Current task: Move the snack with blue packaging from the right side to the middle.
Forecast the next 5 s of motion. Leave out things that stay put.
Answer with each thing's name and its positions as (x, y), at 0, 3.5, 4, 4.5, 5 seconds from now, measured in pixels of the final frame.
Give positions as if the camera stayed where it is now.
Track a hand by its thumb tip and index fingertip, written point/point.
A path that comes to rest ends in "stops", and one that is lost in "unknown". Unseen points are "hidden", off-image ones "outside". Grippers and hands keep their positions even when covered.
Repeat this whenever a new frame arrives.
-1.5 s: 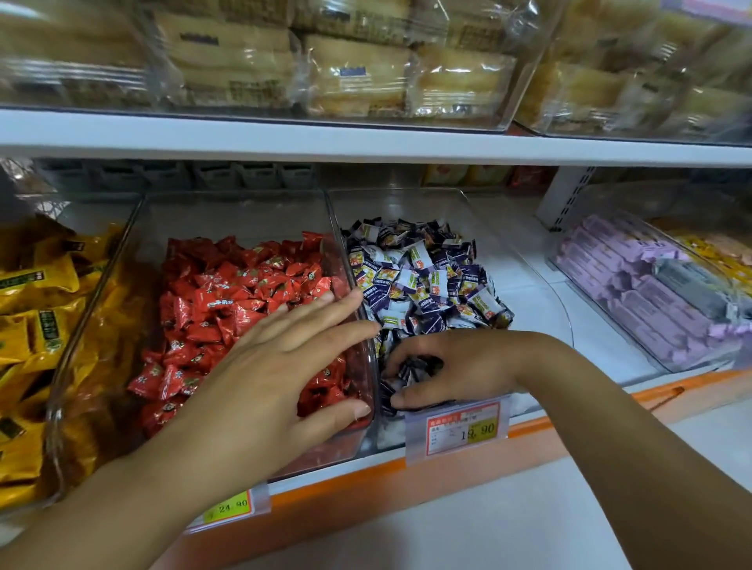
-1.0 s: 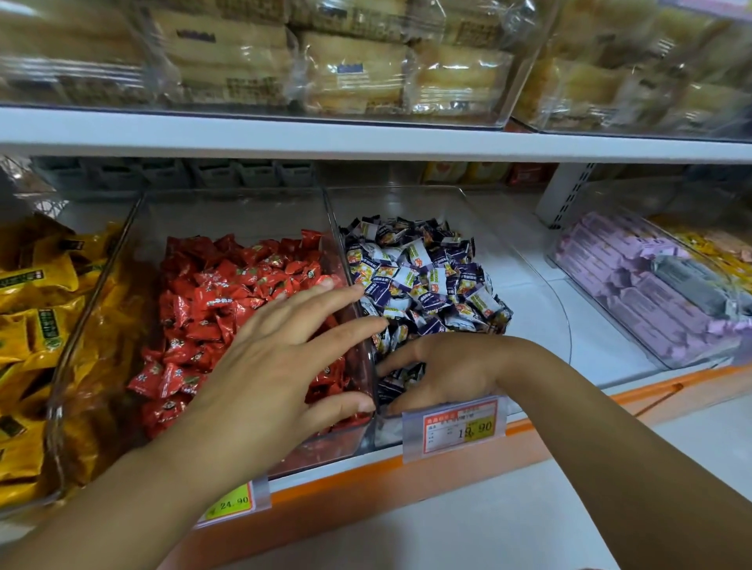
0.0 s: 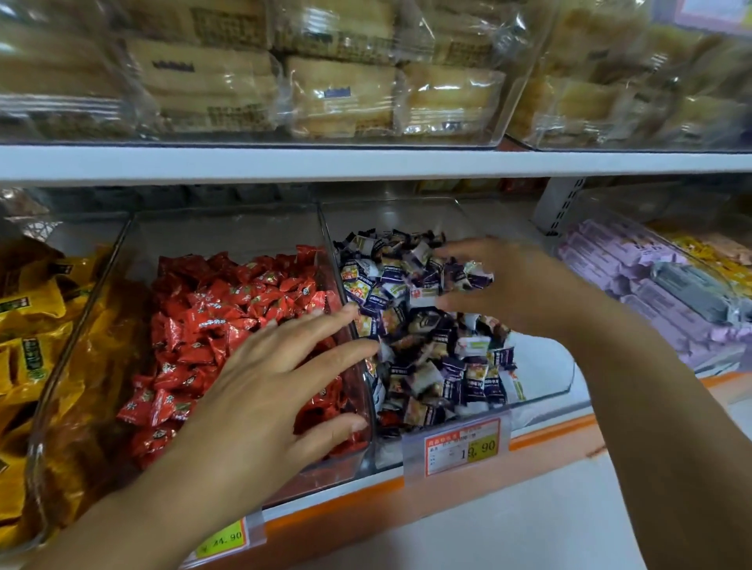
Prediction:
bunch of dark blue wrapped candies: (452, 280) (427, 358) (427, 369) (407, 382) (407, 382)
bunch of red wrapped candies: hidden (459, 351) (465, 362) (451, 319) (417, 363)
red wrapped candy: hidden hidden hidden (417, 303) (368, 295)
left hand: (363, 420)/(377, 337) (373, 426)/(390, 331) (361, 429)/(386, 339) (362, 431)/(385, 342) (361, 436)/(384, 339)
right hand: (431, 300)/(425, 255) (455, 422)/(444, 333) (458, 412)/(437, 371) (431, 336)/(423, 287) (434, 322)/(417, 294)

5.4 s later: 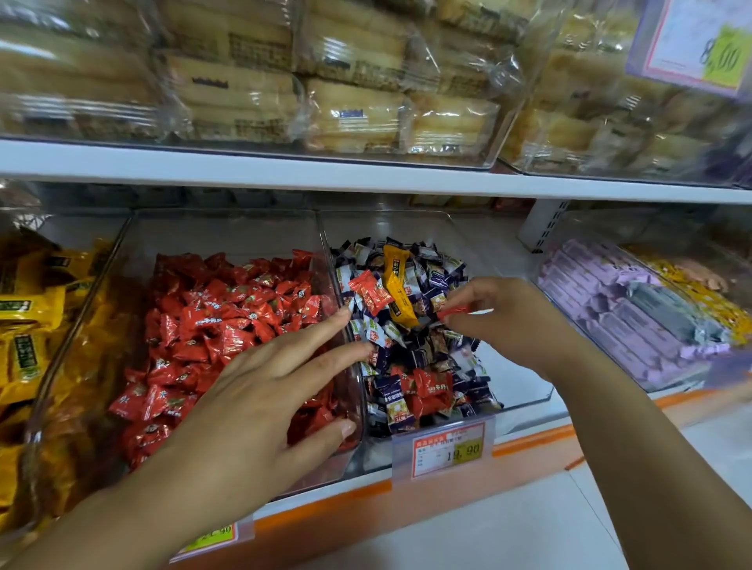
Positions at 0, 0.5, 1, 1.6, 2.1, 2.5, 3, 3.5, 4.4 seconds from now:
yellow wrapped snack bar: (396, 263) (396, 263) (396, 263) (396, 263) (396, 263) (396, 263) (396, 263) (393, 270) (432, 341)
yellow wrapped snack bar: (402, 304) (402, 304) (402, 304) (402, 304) (402, 304) (402, 304) (402, 304) (402, 304) (457, 354)
bunch of red wrapped candies: (428, 391) (422, 382) (420, 393) (422, 386) (282, 275) hidden hidden hidden hidden
red wrapped candy: (370, 291) (370, 291) (370, 291) (370, 291) (370, 291) (384, 316) (203, 340) hidden hidden
left hand: (355, 435)/(378, 343) (352, 435)/(376, 343) (352, 434)/(377, 341) (343, 449)/(372, 345) (342, 436)/(368, 341) (341, 444)/(372, 344) (343, 444)/(372, 344) (340, 448)/(369, 346) (356, 424)/(380, 337)
right hand: (443, 314)/(440, 313) (400, 386)/(398, 372) (407, 414)/(400, 394) (400, 408)/(391, 400) (316, 244)/(313, 210) (383, 320)/(379, 308) (386, 252)/(379, 236) (396, 284)/(401, 271) (437, 356)/(425, 333)

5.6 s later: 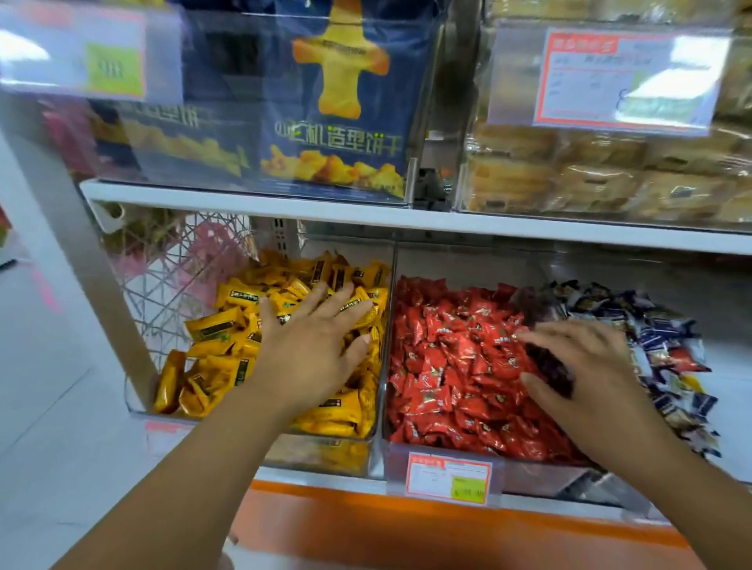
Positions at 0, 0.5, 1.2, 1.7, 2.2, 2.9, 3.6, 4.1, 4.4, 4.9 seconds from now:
red wrapped candy: (685, 361) hidden hidden (680, 374) (639, 340) (619, 362) stops
yellow wrapped snack bar: hidden hidden hidden hidden hidden hidden hidden hidden (706, 349) (564, 321)
left hand: (369, 331)/(373, 292) (448, 333)/(438, 293) (633, 410)/(623, 342) (635, 413)/(622, 345) (640, 414)/(626, 347) (636, 414)/(629, 350) (631, 411)/(622, 347) (633, 411)/(627, 350) (638, 409)/(631, 344) (561, 337)/(559, 306)
right hand: (520, 380)/(515, 338) (650, 339)/(625, 315) (686, 396)/(662, 359) (666, 394)/(655, 356) (659, 353)/(638, 323) (682, 411)/(676, 367) (671, 389)/(650, 348) (678, 373)/(654, 347) (718, 356)/(716, 339) (667, 418)/(660, 400)

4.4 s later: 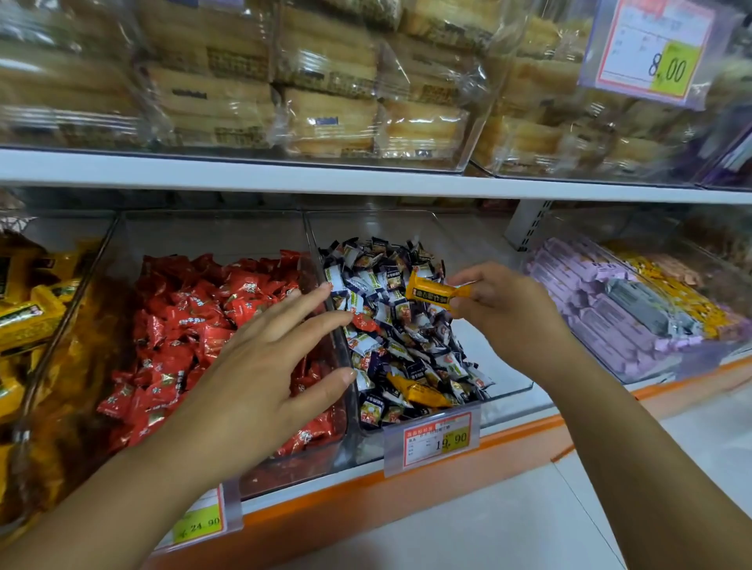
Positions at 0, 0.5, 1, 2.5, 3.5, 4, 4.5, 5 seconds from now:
yellow wrapped snack bar: (419, 393) (419, 393) (350, 263) (221, 406) (70, 300) hidden hidden hidden
yellow wrapped snack bar: (435, 293) (287, 291) (253, 346) (218, 400) (67, 296) outside hidden hidden
left hand: (353, 378)/(361, 304) (295, 309)/(294, 272) (227, 292)/(238, 249) (233, 427)/(229, 393) (96, 320)/(107, 278) outside (204, 366)/(224, 283) (354, 379)/(351, 300)
right hand: (449, 297)/(445, 281) (403, 369)/(401, 352) (354, 287)/(342, 249) (321, 319)/(305, 304) (327, 322)/(298, 315) (315, 323)/(283, 322) (345, 310)/(319, 286) (369, 349)/(365, 302)

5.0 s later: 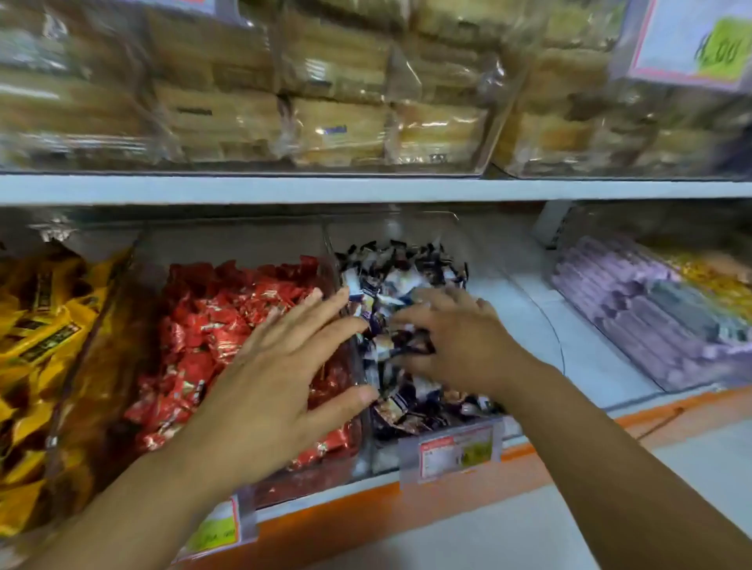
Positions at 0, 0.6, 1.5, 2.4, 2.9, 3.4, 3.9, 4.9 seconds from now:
bunch of dark blue wrapped candies: (394, 341) (394, 341) (390, 361) (392, 346) (437, 316) (392, 369) (392, 369) (378, 373)
red wrapped candy: hidden hidden hidden hidden (400, 319) (409, 338) (349, 243) hidden
left hand: (373, 391)/(370, 310) (369, 395)/(377, 316) (367, 394)/(373, 316) (368, 395)/(372, 314) (366, 396)/(371, 317) (369, 395)/(374, 316) (364, 405)/(368, 319) (367, 402)/(372, 321)
right hand: (390, 358)/(386, 310) (394, 365)/(391, 313) (378, 388)/(359, 336) (377, 374)/(368, 340) (428, 298)/(430, 245) (389, 346)/(409, 336) (373, 259)/(369, 241) (374, 416)/(355, 343)

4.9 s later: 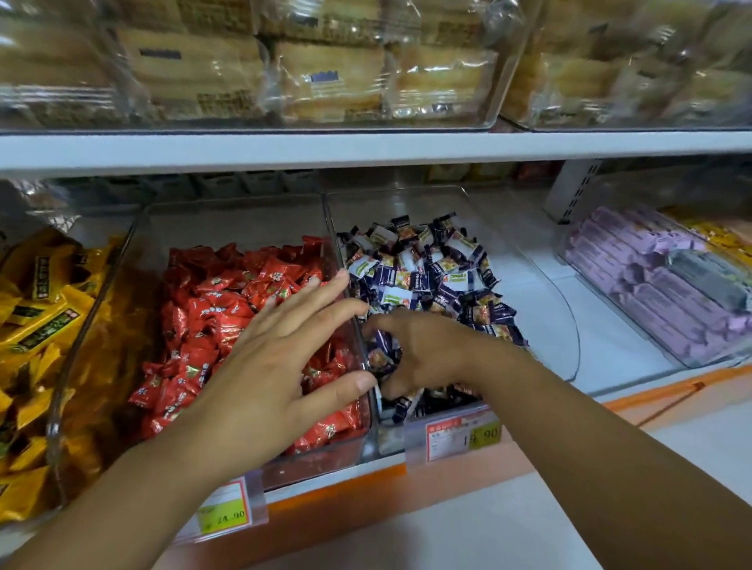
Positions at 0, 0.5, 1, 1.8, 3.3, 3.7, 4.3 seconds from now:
bunch of dark blue wrapped candies: (385, 350) (433, 257) (440, 339) (429, 317) (456, 264) (412, 353) (412, 353)
red wrapped candy: hidden hidden hidden hidden (407, 315) (406, 317) (406, 249)
right hand: (383, 394)/(361, 321) (412, 271)/(423, 220) (432, 378)/(450, 295) (412, 259)/(419, 205) (444, 278)/(440, 235) (404, 317)/(402, 285) (411, 254)/(397, 241)

